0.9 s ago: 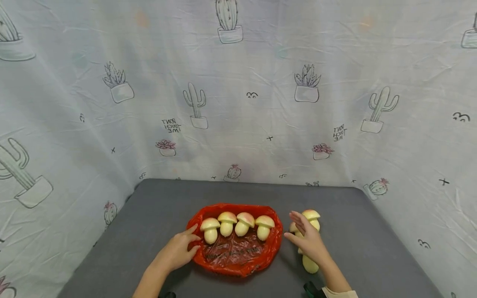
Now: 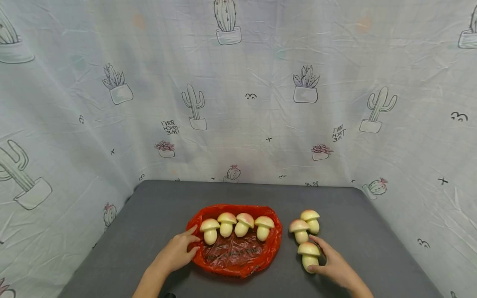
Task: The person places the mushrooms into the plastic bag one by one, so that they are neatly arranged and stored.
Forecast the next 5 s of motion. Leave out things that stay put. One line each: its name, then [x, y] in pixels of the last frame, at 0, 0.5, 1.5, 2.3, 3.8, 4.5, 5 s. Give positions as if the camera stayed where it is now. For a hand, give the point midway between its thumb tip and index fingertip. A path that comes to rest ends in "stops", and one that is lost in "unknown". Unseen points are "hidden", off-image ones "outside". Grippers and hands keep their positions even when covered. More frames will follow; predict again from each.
cream toy mushroom with pink cap: [309, 256] [309, 256] [311, 257] [280, 247] [216, 252] stops
right hand: [307, 253] [307, 256] [309, 257] [280, 245] [213, 251] [234, 235] [278, 218]

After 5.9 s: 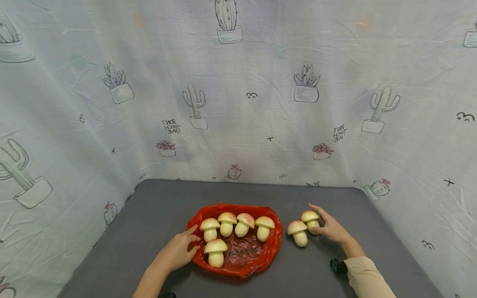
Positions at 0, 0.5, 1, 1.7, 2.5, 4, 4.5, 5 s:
cream toy mushroom with pink cap: [312, 221] [311, 221] [312, 219] [310, 212] [270, 223] [235, 249] stops
right hand: [308, 218] [309, 221] [311, 220] [309, 212] [269, 222] [230, 249] [232, 249] [244, 237]

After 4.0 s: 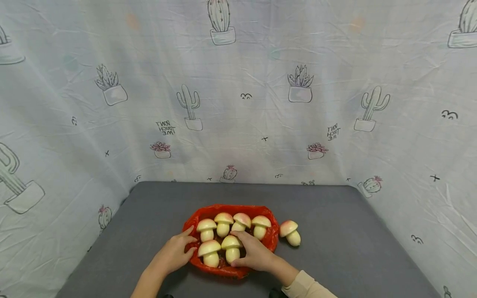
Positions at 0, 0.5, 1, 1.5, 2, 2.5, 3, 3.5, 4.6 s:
cream toy mushroom with pink cap: [291, 233] [291, 233] [291, 233] [291, 233] [291, 233] [290, 234] [290, 227] [284, 222] [255, 242]
right hand: [227, 249] [229, 249] [241, 237] [273, 224] [282, 228] [285, 234] [285, 227] [281, 221] [250, 241]

